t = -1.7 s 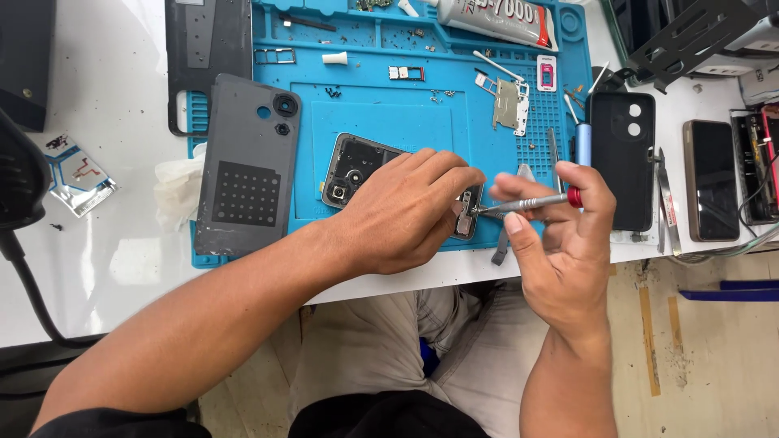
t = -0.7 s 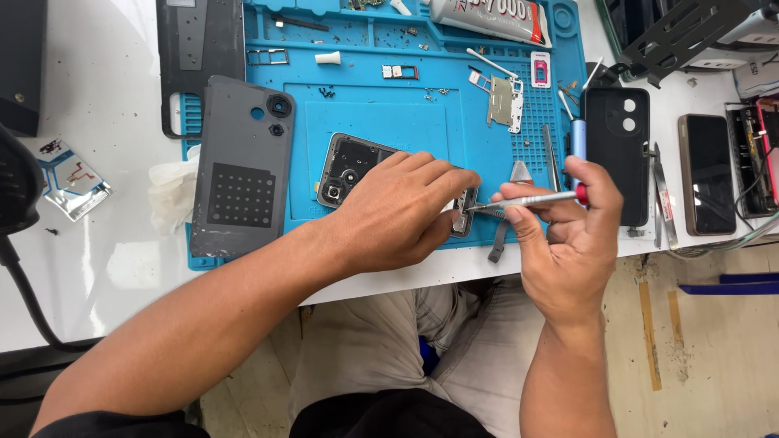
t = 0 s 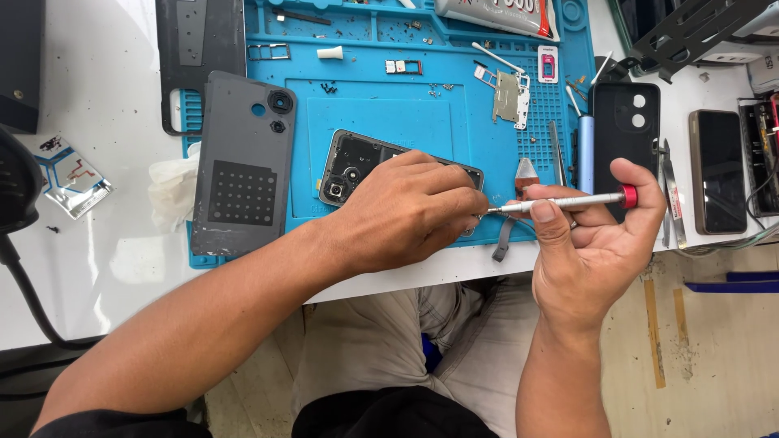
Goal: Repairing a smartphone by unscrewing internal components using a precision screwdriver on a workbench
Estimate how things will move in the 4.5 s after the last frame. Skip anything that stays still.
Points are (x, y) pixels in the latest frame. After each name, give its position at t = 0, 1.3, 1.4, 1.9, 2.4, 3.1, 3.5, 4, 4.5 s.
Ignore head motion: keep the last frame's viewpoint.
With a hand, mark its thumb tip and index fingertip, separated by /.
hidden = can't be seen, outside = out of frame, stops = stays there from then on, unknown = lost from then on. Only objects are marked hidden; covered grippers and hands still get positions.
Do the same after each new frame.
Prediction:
silver precision screwdriver with red cap: (564, 203) (568, 215) (569, 215) (569, 219) (563, 214) (528, 204) (517, 191) (522, 188) (518, 177)
left hand: (475, 214)/(482, 210) (467, 189)/(456, 213) (465, 187)/(455, 211) (467, 192)/(457, 209) (468, 192)/(479, 191) (455, 194)/(481, 183) (452, 194)/(482, 180) (462, 187)/(475, 172) (457, 158)/(471, 150)
right hand: (540, 195)/(613, 170) (558, 209)/(638, 203) (558, 211)/(638, 204) (549, 213)/(635, 207) (539, 210)/(611, 197) (509, 211)/(561, 179) (493, 197)/(536, 158) (510, 203)/(524, 149) (492, 185)/(511, 139)

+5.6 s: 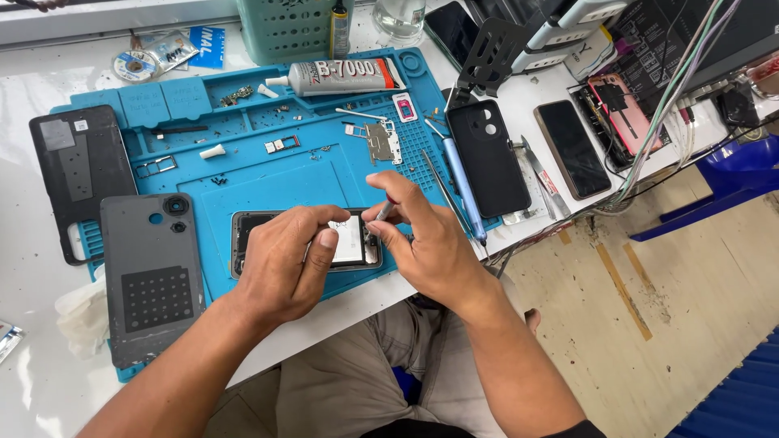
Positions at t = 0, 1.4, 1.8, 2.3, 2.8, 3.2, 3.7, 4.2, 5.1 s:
silver precision screwdriver with red cap: (385, 212) (405, 219) (416, 212) (417, 203) (405, 203) (396, 194) (423, 202) (438, 205) (434, 207)
left hand: (327, 226)/(348, 215) (358, 243)/(362, 236) (361, 237)/(356, 229) (359, 229)/(354, 223) (352, 226)/(352, 231) (338, 218)/(333, 229) (349, 232)/(354, 225) (358, 234)/(364, 226) (370, 230)/(373, 222)
right hand: (374, 222)/(369, 174) (388, 230)/(418, 177) (406, 218)/(438, 172) (404, 211)/(436, 165) (394, 210)/(430, 168) (384, 199)/(412, 161) (413, 208)/(442, 172) (435, 209)/(473, 171) (432, 211)/(468, 180)

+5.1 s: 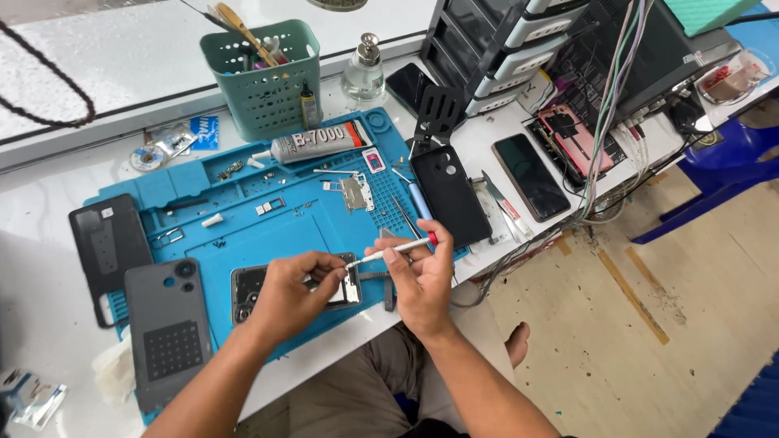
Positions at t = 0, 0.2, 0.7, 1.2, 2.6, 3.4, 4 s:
silver precision screwdriver with red cap: (393, 249) (393, 255) (392, 258) (391, 266) (377, 254) (365, 239) (369, 245)
left hand: (342, 273)/(345, 266) (334, 270)/(341, 265) (330, 271)/(337, 267) (335, 275)/(340, 273) (336, 274)/(338, 271) (331, 271)/(330, 272) (336, 277)/(336, 277)
right hand: (391, 253)/(420, 223) (388, 258)/(425, 228) (388, 263)/(424, 233) (385, 273)/(418, 243) (367, 272)/(400, 209) (356, 251)/(367, 202) (359, 257)/(369, 210)

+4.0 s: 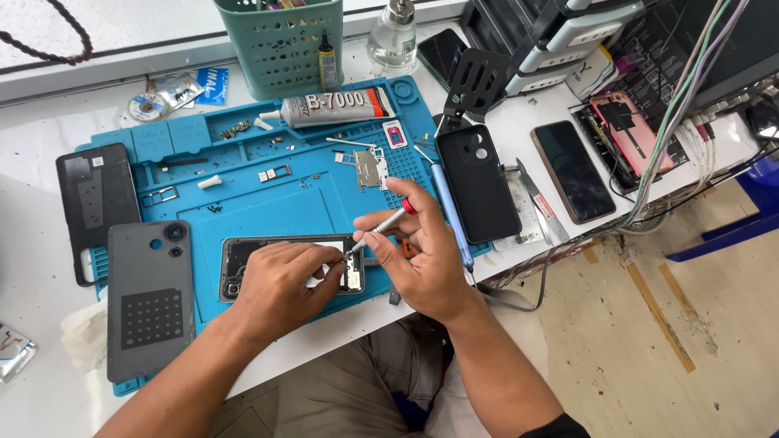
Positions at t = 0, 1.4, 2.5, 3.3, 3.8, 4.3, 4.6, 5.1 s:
left hand: (342, 260)/(342, 260) (324, 258)/(319, 222) (328, 260)/(323, 226) (332, 264)/(330, 234) (332, 266)/(335, 240) (333, 268)/(336, 243) (330, 267)/(335, 244) (337, 262)/(332, 244)
right hand: (369, 240)/(387, 185) (372, 232)/(386, 188) (359, 243)/(367, 200) (362, 236)/(374, 197) (363, 238)/(367, 194) (370, 241)/(362, 197) (369, 245)/(361, 204) (380, 224)/(407, 172)

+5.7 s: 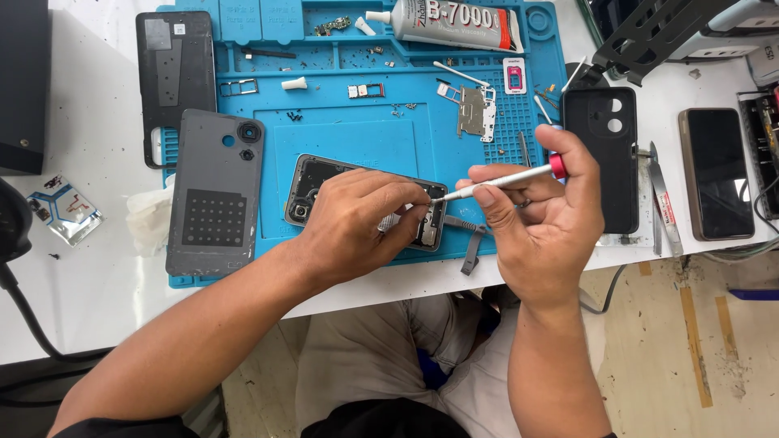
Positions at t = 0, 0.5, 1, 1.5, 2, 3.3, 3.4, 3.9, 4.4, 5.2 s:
silver precision screwdriver with red cap: (500, 181) (524, 188) (515, 188) (509, 195) (516, 192) (487, 183) (482, 184) (467, 189) (474, 182) (480, 179)
left hand: (424, 205)/(424, 202) (402, 192)/(411, 214) (402, 196)/(411, 216) (406, 195)/(410, 215) (401, 190)/(410, 212) (389, 188)/(416, 169) (390, 191)/(417, 171) (395, 194)/(419, 175) (399, 196)/(420, 176) (396, 195)/(416, 172)
right hand: (477, 185)/(536, 137) (506, 188)/(579, 152) (496, 192)/(562, 154) (490, 200)/(556, 160) (494, 196)/(566, 165) (473, 186)/(513, 141) (469, 187)/(507, 143) (459, 203)/(478, 155) (455, 190)/(483, 147) (449, 181)/(495, 148)

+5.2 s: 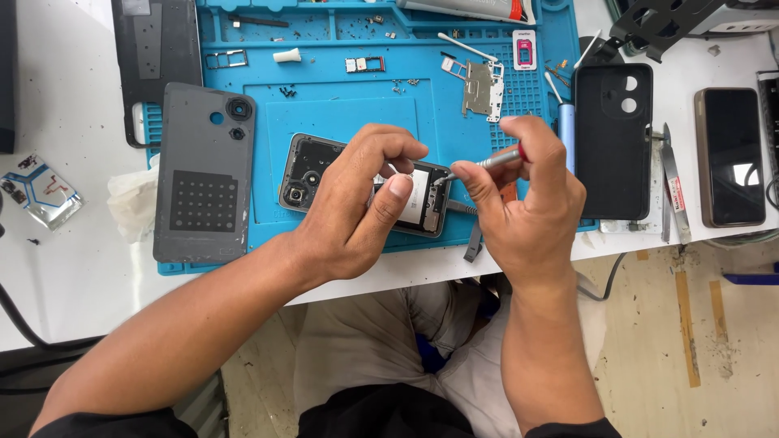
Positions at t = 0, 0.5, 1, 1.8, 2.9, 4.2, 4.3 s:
silver precision screwdriver with red cap: (489, 163) (495, 157) (484, 162) (483, 164) (466, 175) (518, 170) (526, 170)
left hand: (400, 180)/(421, 155) (398, 181)/(420, 158) (393, 184)/(415, 158) (393, 182)/(414, 159) (412, 184)/(416, 163) (421, 181)/(418, 184) (415, 176)/(414, 181)
right hand: (455, 164)/(506, 129) (474, 161)/(516, 118) (466, 174)/(498, 122) (468, 170)/(505, 120) (451, 182)/(464, 146) (496, 181)/(555, 133) (501, 177)/(563, 136)

